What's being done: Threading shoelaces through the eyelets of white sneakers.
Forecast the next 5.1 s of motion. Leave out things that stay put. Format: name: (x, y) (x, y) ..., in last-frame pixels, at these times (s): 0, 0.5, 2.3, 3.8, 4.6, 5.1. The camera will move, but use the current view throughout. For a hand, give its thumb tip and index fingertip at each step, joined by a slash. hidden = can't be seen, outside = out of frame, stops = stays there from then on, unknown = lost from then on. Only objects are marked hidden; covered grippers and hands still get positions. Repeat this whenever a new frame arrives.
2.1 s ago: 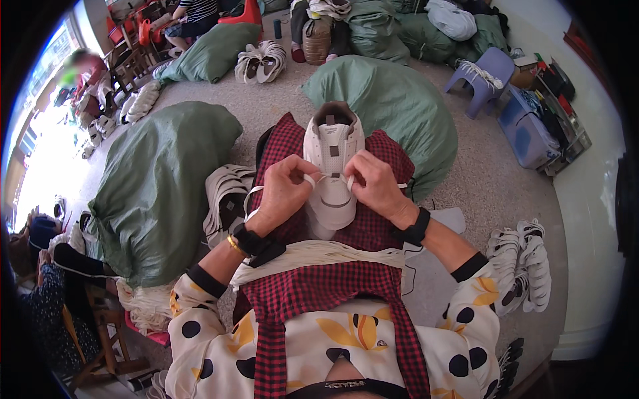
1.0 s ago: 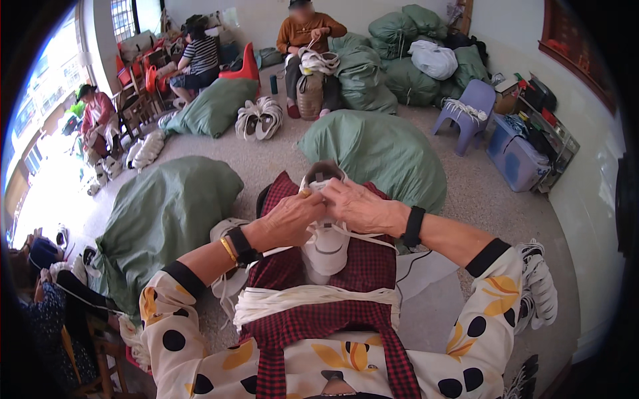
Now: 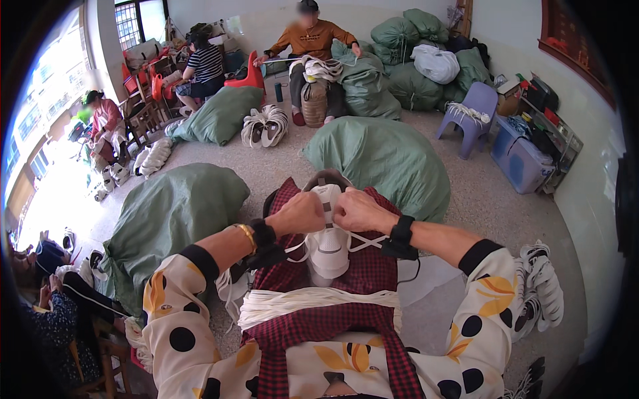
white shoelace: (329, 227) (329, 225) hidden (323, 201) (318, 190) (330, 180)
left hand: (318, 220)/(314, 219) (324, 206)/(323, 211) unknown
right hand: (338, 217)/(343, 215) (331, 205)/(331, 203) (336, 253)/(331, 216) (337, 169)/(337, 180) (331, 177)/(333, 188) (300, 121)/(303, 125)

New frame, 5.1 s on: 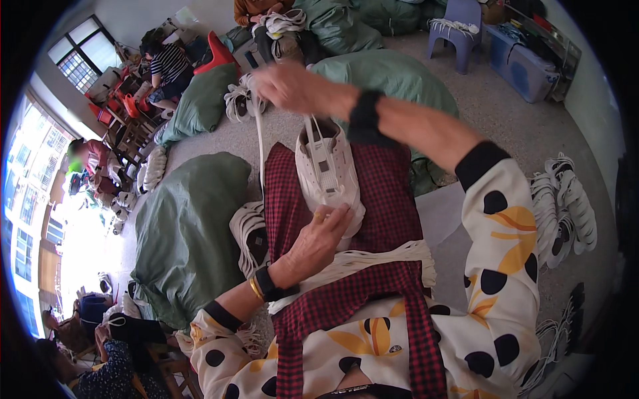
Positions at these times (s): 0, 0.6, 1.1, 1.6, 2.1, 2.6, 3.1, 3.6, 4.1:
white shoelace: (312, 135) (331, 145) (327, 157) (306, 145) (278, 163) (298, 145) (329, 179) stops
left hand: (331, 240)/(350, 213) (324, 195)/(317, 174) (310, 158)/(301, 150) (284, 164)/(287, 168) (302, 208)/(304, 205) (315, 146)/(321, 160) (215, 199)/(229, 198) (309, 177)/(300, 180) (308, 185)/(299, 183)
right hand: (253, 84)/(261, 87) (317, 89)/(324, 106) (328, 127)/(329, 133) outside outside/(263, 15) outside (459, 93)/(457, 104) (342, 168)/(361, 165) (348, 176)/(357, 172)

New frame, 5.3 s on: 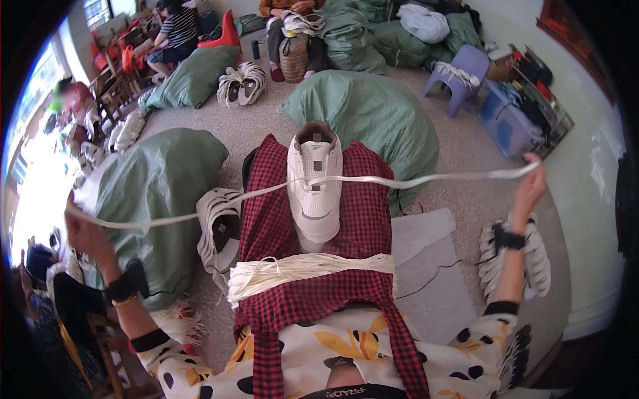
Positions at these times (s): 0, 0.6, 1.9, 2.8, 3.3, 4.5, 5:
white shoelace: (315, 182) (316, 184) (311, 185) (311, 182) (327, 193) (316, 186) (312, 189)
left hand: (74, 206)/(71, 192) (295, 172)/(299, 170) (295, 178)/(297, 166) (287, 176)/(294, 168) (312, 178)/(312, 176) (319, 170)/(316, 168) (312, 185)/(297, 182)
right hand: (533, 164)/(530, 152) (335, 177)/(337, 175) (317, 169)/(309, 161) (361, 139)/(360, 135) (335, 184)/(326, 161) (333, 183)/(327, 181) (336, 189)/(334, 181)

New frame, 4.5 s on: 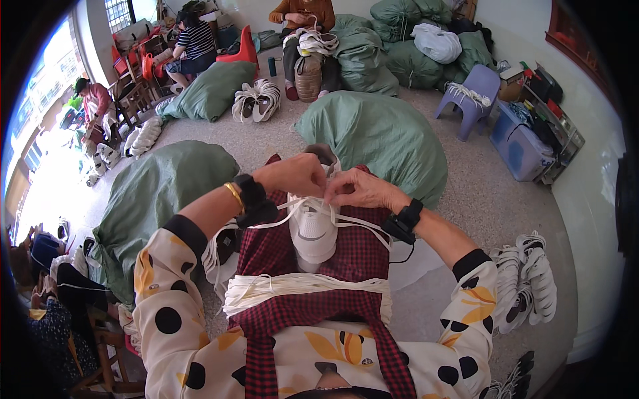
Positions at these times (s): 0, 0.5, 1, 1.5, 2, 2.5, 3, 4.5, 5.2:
white shoelace: (318, 207) (313, 210) (320, 209) (318, 211) (304, 202) (279, 201) (301, 198) (295, 196) (306, 199)
left hand: (321, 192)/(319, 189) (314, 206)/(300, 202) (316, 203)/(314, 197) (317, 199)/(315, 197) (205, 133)/(201, 130) (238, 173)/(240, 168) (292, 218)/(288, 215) (273, 190)/(274, 187) (297, 185)/(288, 185)
right hand: (333, 205)/(328, 203) (337, 211)/(335, 203) (343, 194)/(329, 176) (338, 196)/(329, 177) (340, 196)/(331, 178) (311, 200)/(308, 194) (340, 203)/(340, 192) (330, 216)/(322, 214) (349, 202)/(329, 184)

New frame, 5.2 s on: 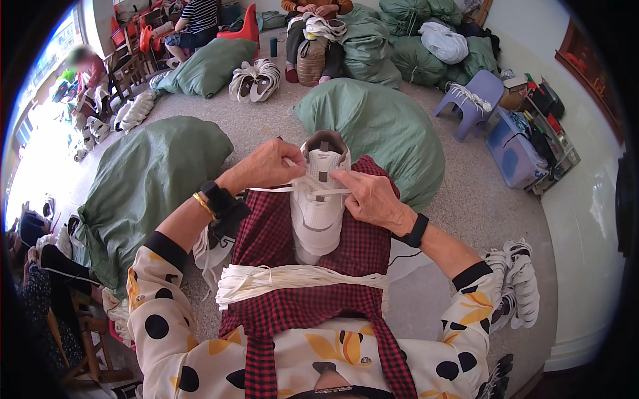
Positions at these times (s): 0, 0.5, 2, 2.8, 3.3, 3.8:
white shoelace: (310, 187) (299, 184) (305, 183) (295, 185) (286, 184) (272, 186)
left hand: (301, 172)/(292, 170) (278, 159)/(277, 171) (286, 181)/(282, 179) (286, 171)/(279, 185) (264, 179)/(260, 196) (221, 181)/(223, 199)
right hand: (353, 194)/(336, 173) (345, 197)/(332, 173) (336, 173)/(329, 169) (329, 177)/(321, 172) (330, 189)/(319, 183) (301, 179)/(307, 181)

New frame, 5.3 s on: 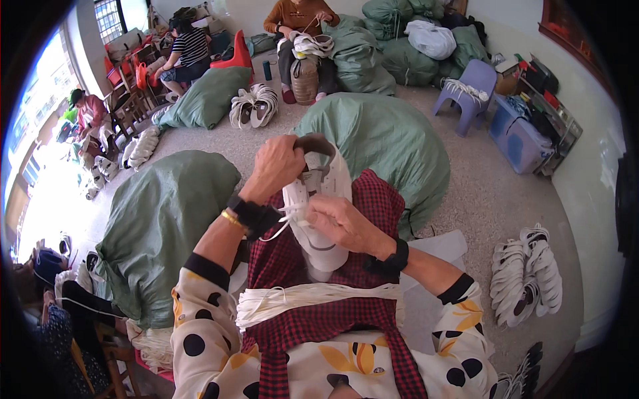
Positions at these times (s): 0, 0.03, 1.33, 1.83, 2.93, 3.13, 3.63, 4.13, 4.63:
white sneaker: (319, 202) (319, 203) (332, 218) (328, 222) (325, 217) stops
white shoelace: (294, 212) (294, 213) (329, 209) (333, 215) (327, 214) (325, 212) (329, 209) (329, 209) (324, 211)
left hand: (299, 154)/(293, 155) (299, 153)/(294, 153) (329, 169)/(322, 167) (333, 169)/(331, 167) (310, 183)/(298, 184) (305, 211)/(296, 209) (303, 198)/(295, 200) (284, 203)/(271, 210) (285, 203)/(273, 207)
right hand: (311, 220)/(316, 224) (310, 219)/(315, 222) (363, 184)/(356, 165) (344, 189)/(345, 174) (347, 212)/(353, 206) (344, 213)/(350, 213) (364, 204)/(370, 212) (404, 189)/(416, 197) (356, 219)/(357, 208)

